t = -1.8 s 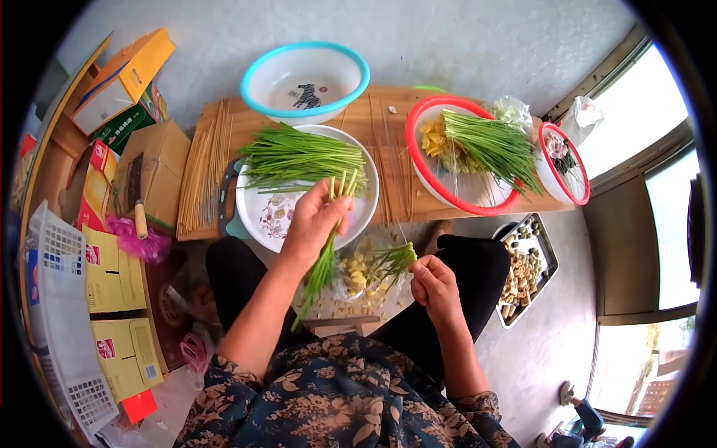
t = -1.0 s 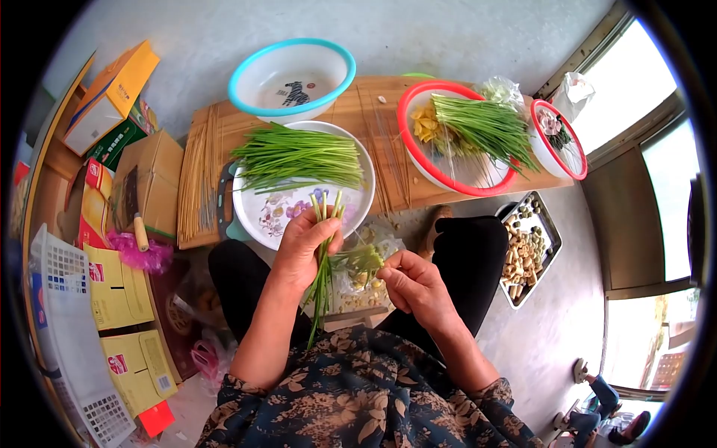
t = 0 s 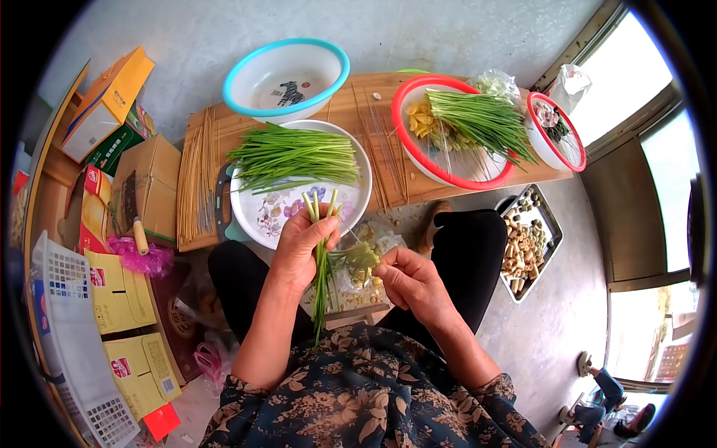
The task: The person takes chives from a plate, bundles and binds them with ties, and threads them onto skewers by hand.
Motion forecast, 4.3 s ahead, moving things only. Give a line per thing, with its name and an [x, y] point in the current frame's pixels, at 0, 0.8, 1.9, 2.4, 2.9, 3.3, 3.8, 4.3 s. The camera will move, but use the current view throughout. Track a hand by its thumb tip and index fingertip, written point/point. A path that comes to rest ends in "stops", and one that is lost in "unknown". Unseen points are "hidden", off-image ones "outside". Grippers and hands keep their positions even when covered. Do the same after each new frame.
small bunch of chives: [320, 246] [320, 244] [328, 231] [330, 232] [329, 234] [330, 231] [322, 230] [323, 238]

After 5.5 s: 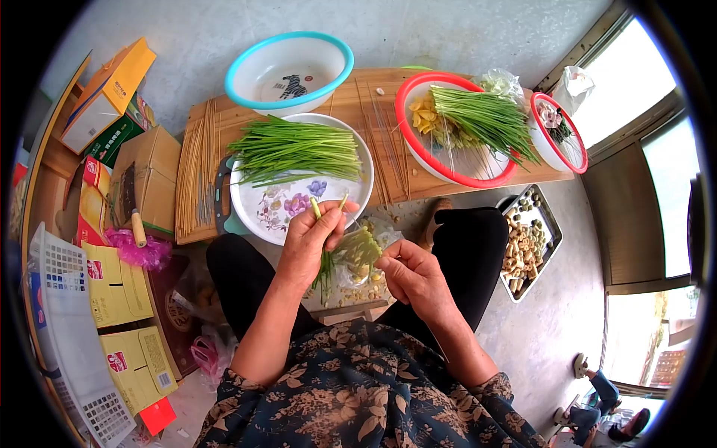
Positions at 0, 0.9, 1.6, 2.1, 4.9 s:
small bunch of chives: [327, 233] [325, 228] [324, 232] [312, 223] [331, 226]
left hand: [336, 208]/[354, 209] [340, 214]/[348, 216] [346, 224]/[352, 219] [331, 207]/[336, 192] [333, 212]/[346, 214]

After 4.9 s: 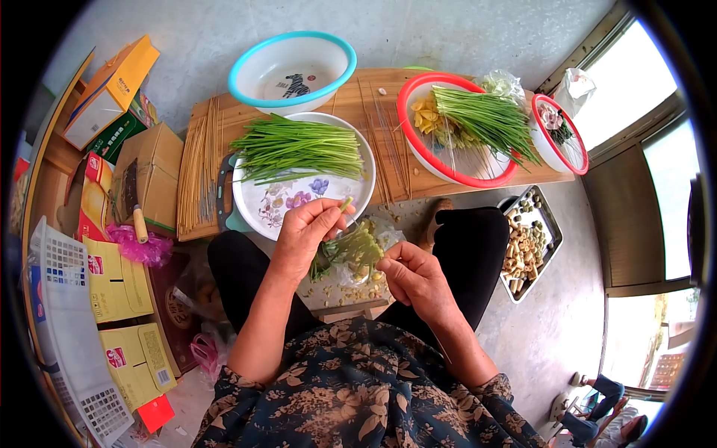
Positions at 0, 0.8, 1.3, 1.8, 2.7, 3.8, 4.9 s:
skewer of threaded chives: hidden [369, 244] [361, 241] [362, 244] [386, 241] [410, 222] hidden
small bunch of chives: hidden hidden hidden hidden hidden [305, 174] [301, 138]
left hand: [336, 208]/[348, 211] [361, 226]/[371, 222] [361, 235]/[367, 226] [364, 245]/[369, 238] [360, 221]/[367, 212] [329, 187]/[331, 180] [318, 128]/[317, 121]

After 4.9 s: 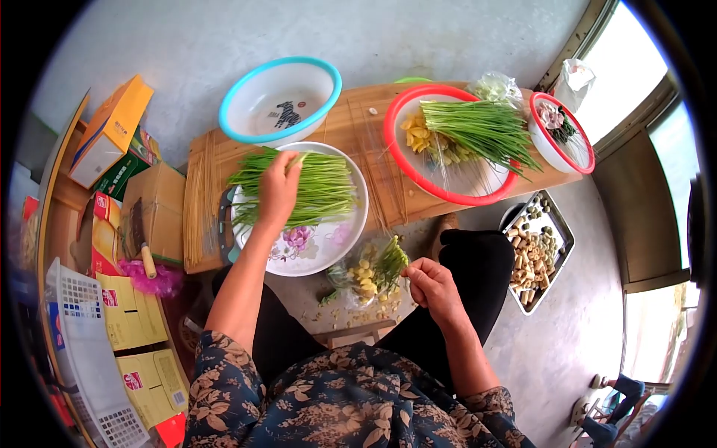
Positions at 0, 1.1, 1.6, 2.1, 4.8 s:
small bunch of chives: [283, 177] [297, 270] [294, 269] [294, 269] [298, 260]
left hand: [299, 166]/[297, 159] [301, 241]/[311, 239] [294, 239]/[305, 237] [295, 240]/[306, 237] [307, 249]/[320, 249]

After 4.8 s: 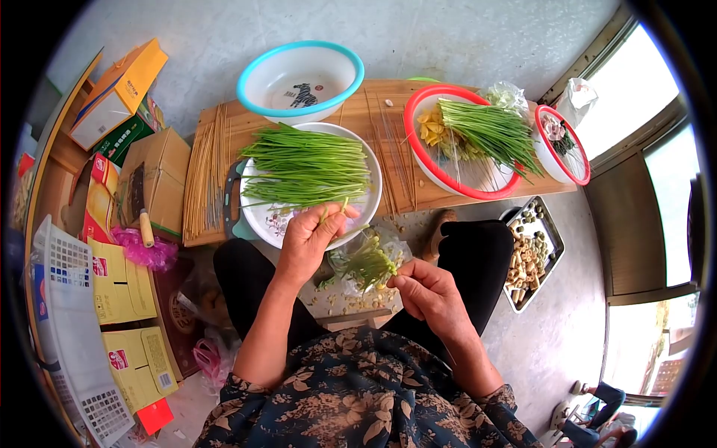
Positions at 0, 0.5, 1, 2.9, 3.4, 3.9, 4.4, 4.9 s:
small bunch of chives: [332, 226] [349, 239] [326, 221] [331, 226] [332, 224] hidden hidden hidden
left hand: [344, 215]/[354, 216] [356, 231]/[363, 226] [333, 207]/[341, 201] [334, 208]/[343, 208] [332, 214]/[339, 211] [355, 236]/[363, 223] [372, 256]/[379, 249] [384, 263]/[389, 254]

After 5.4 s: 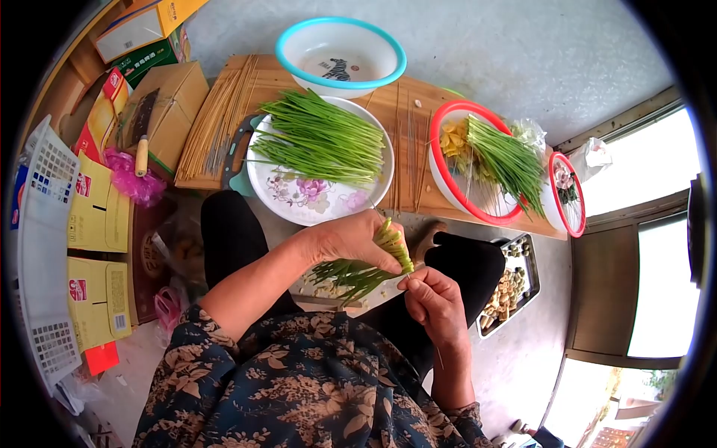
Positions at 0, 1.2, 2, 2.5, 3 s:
skewer of threaded chives: [391, 248] [413, 246] stops
left hand: [397, 277]/[399, 265] [348, 179]/[350, 175] [354, 184]/[355, 181] [358, 186]/[360, 178] [361, 179]/[361, 173]
right hand: [412, 280]/[403, 288] [425, 270]/[418, 277] stops

